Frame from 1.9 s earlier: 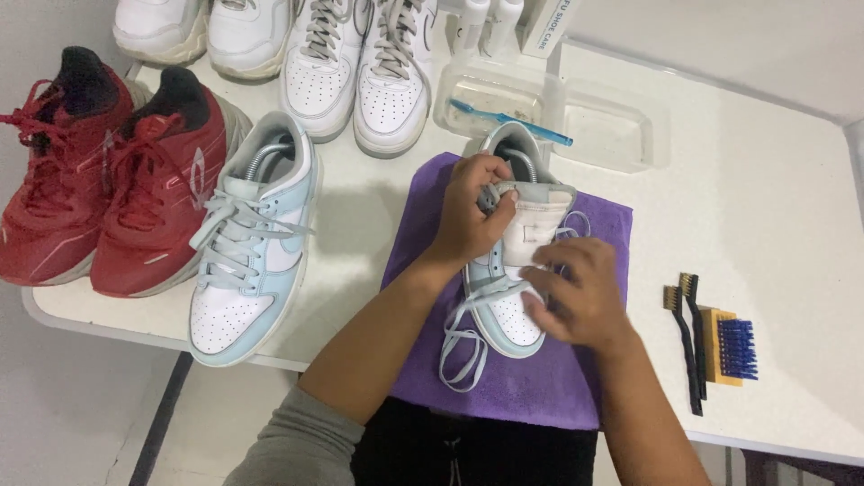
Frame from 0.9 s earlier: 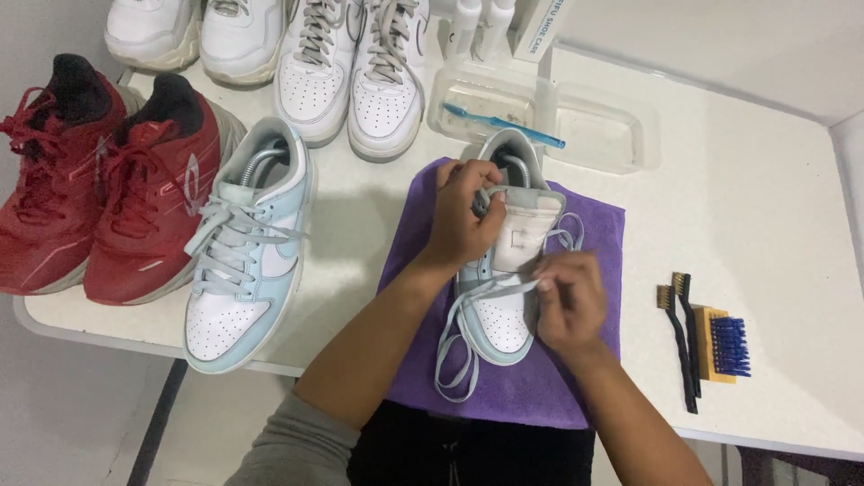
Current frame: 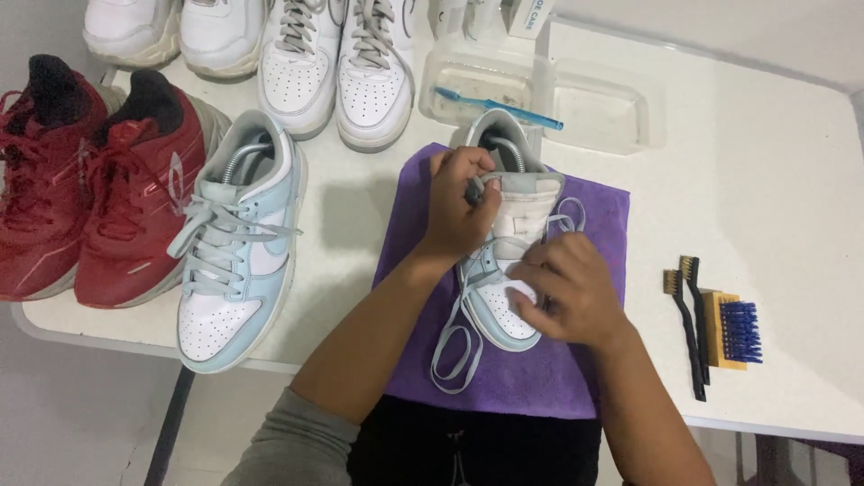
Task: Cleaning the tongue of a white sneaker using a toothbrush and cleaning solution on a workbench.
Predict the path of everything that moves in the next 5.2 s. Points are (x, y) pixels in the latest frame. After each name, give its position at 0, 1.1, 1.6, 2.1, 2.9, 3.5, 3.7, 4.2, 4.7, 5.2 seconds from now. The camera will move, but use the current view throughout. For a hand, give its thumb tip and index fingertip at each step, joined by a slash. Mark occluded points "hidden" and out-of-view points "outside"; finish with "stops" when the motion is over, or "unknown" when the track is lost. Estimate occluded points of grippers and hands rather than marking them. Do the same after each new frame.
pale blue shoelace: (475, 290) (498, 284) (492, 284) (519, 264) (539, 329) (528, 267) (526, 278) (573, 268) (522, 287) (600, 247)
right hand: (509, 293)/(510, 276) (554, 307)/(576, 296) (518, 303)/(520, 310) (530, 275)/(532, 270) (597, 320)/(579, 337) (528, 291)/(553, 270) (518, 308)/(536, 286) (524, 298)/(565, 261) (519, 318)/(530, 308) (562, 281)/(589, 246)

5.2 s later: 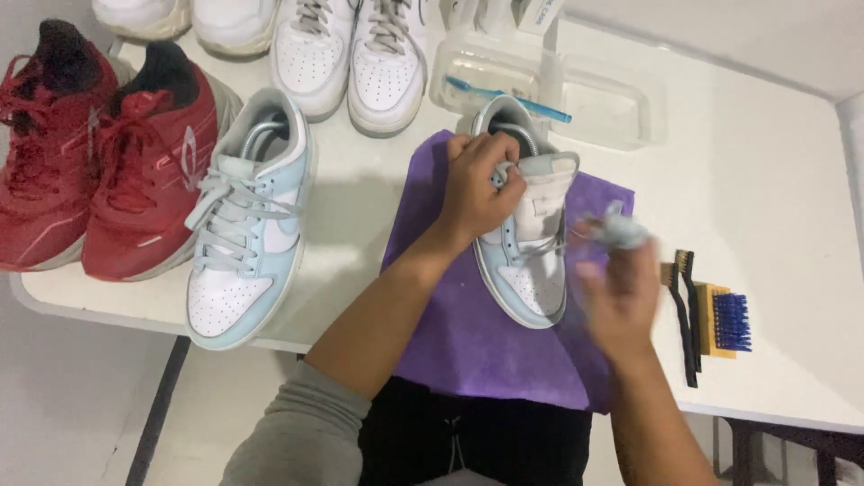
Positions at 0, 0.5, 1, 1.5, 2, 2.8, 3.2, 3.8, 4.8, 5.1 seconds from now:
pale blue shoelace: (610, 232) (519, 271) (518, 297) (366, 185) (344, 232) (329, 214) stops
blue toothbrush: (508, 97) (508, 97) (508, 97) (508, 97) (508, 97) (508, 97) (502, 100) (522, 93) (538, 109) (535, 114)
right hand: (572, 264)/(598, 232) (509, 290)/(523, 297) (535, 306)/(493, 284) (386, 185)/(392, 200) (330, 222)/(339, 199) (386, 180)/(372, 155) (539, 113)/(534, 102) (553, 105)/(545, 99) (576, 120)/(568, 115) (574, 123)/(568, 117)

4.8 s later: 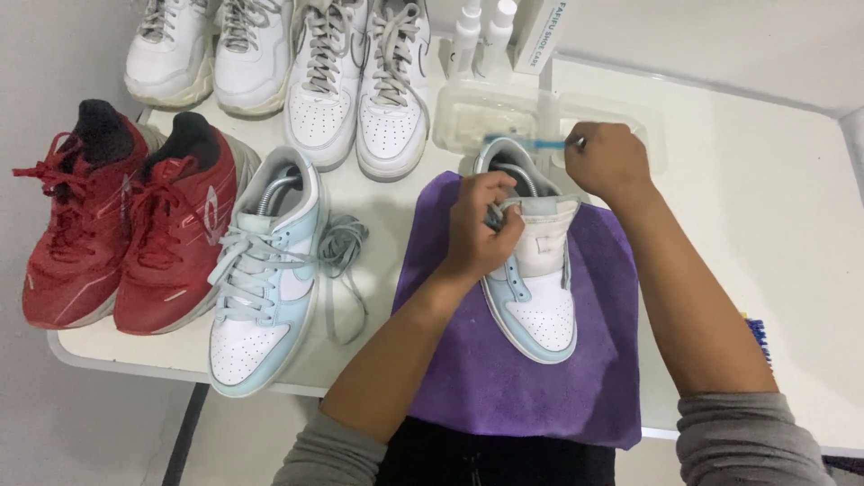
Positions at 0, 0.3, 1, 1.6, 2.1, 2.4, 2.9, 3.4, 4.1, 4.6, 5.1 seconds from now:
blue toothbrush: (540, 143) (538, 148) (539, 147) (542, 136) (559, 134) (579, 137) (604, 238) (591, 221) (588, 215) (572, 224) (576, 222)
left hand: (513, 210)/(513, 191) (524, 214)/(519, 205) (545, 225)/(521, 234) (505, 228)/(516, 212) (499, 214)/(501, 222) (485, 196)/(484, 219) (496, 202)/(511, 216) (488, 224)/(527, 218) (491, 237)/(529, 223) (501, 258)/(529, 220) (500, 259)/(528, 222)
right hand: (577, 153)/(569, 147) (575, 155)/(569, 150) (569, 155)/(569, 150) (573, 158)/(574, 152) (594, 166)/(589, 165) (611, 169)/(605, 172) (610, 246)/(629, 229) (593, 227)/(629, 222) (589, 225)/(626, 222) (573, 230)/(610, 226) (585, 229)/(622, 225)

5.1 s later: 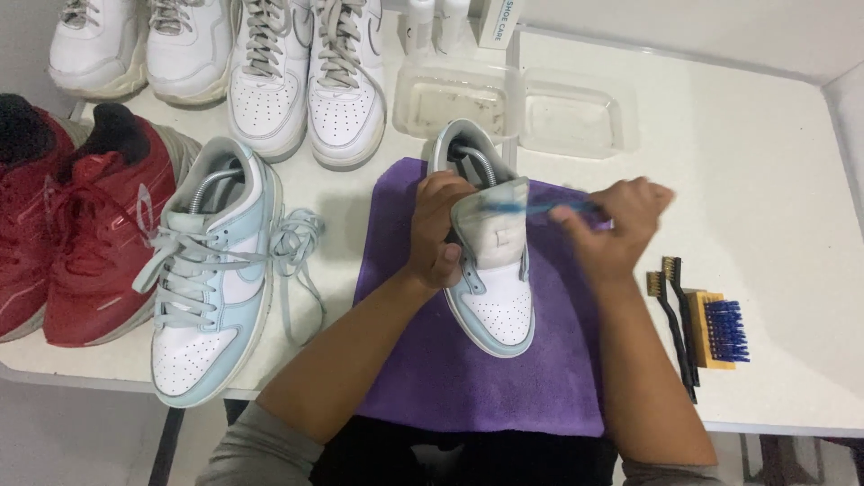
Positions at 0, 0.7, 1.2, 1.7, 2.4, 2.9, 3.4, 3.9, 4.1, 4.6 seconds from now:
blue toothbrush: (540, 208) (549, 204) (540, 206) (569, 191) (553, 199) (532, 209) (539, 207) (577, 200) (522, 228) (567, 205)
left hand: (451, 253)/(485, 211) (451, 239)/(487, 213) (464, 249)/(484, 218) (465, 252)/(486, 211) (495, 280)/(503, 194) (504, 280)/(496, 205) (515, 286)/(505, 198) (520, 287)/(512, 199) stops
right hand: (547, 215)/(587, 209) (548, 204)/(572, 205) (537, 209)/(566, 205) (562, 196)/(594, 197) (550, 203)/(586, 197) (535, 214)/(575, 206) (543, 214)/(583, 206) (571, 207)/(603, 200) (536, 226)/(574, 211) (563, 213)/(597, 204)

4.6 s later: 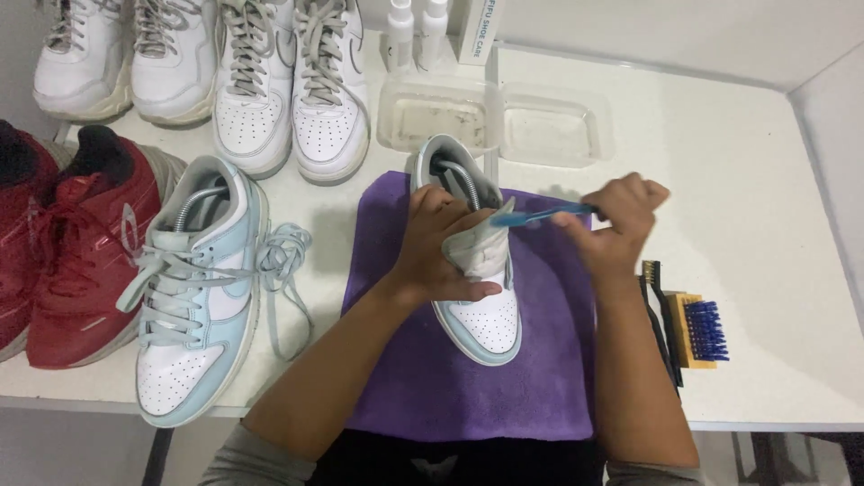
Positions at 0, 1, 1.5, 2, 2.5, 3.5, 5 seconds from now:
blue toothbrush: (547, 213) (515, 231) (530, 221) (549, 207) (514, 231) (554, 201) (548, 208)
left hand: (505, 292)/(496, 214) (503, 292)/(492, 216) (500, 291)/(493, 214) (498, 285)/(487, 213) (501, 284)/(491, 213) (501, 285)/(491, 213) (500, 285)/(472, 234)
right hand: (542, 221)/(576, 212) (525, 231)/(556, 218) (528, 227)/(562, 217) (543, 219)/(574, 213) (520, 232)/(554, 222) (549, 210)/(573, 208) (539, 219)/(572, 215)

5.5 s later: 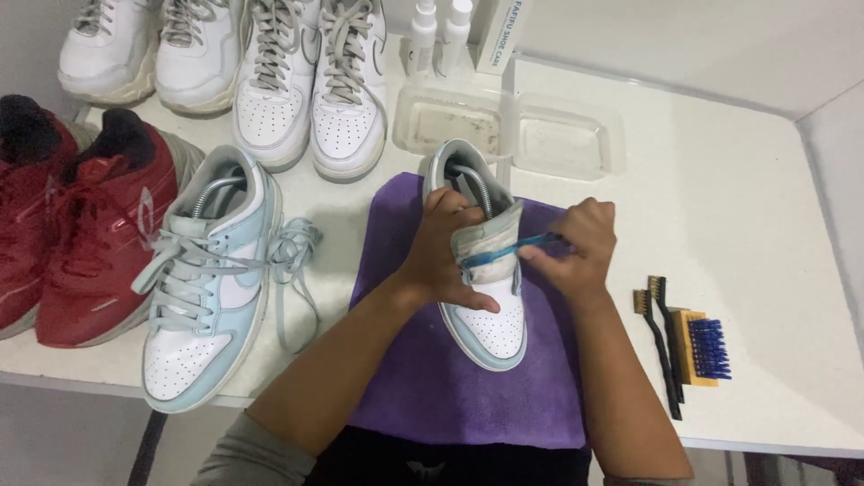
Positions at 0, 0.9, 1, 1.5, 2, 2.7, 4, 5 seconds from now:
blue toothbrush: (516, 248) (555, 225) (559, 226) (529, 243) (515, 248) (506, 256) (519, 146) (528, 136)
left hand: (503, 315)/(481, 238) (504, 316)/(483, 238) (502, 314)/(481, 237) (497, 314)/(477, 239) (500, 313)/(483, 240) (482, 316)/(488, 244) (487, 311)/(485, 244) (491, 310)/(484, 245)
right hand: (519, 247)/(555, 234) (545, 231)/(573, 226) (548, 233)/(577, 228) (528, 243)/(555, 228) (519, 245)/(541, 227) (513, 253)/(547, 234) (553, 167)/(554, 162) (561, 163)/(562, 162)

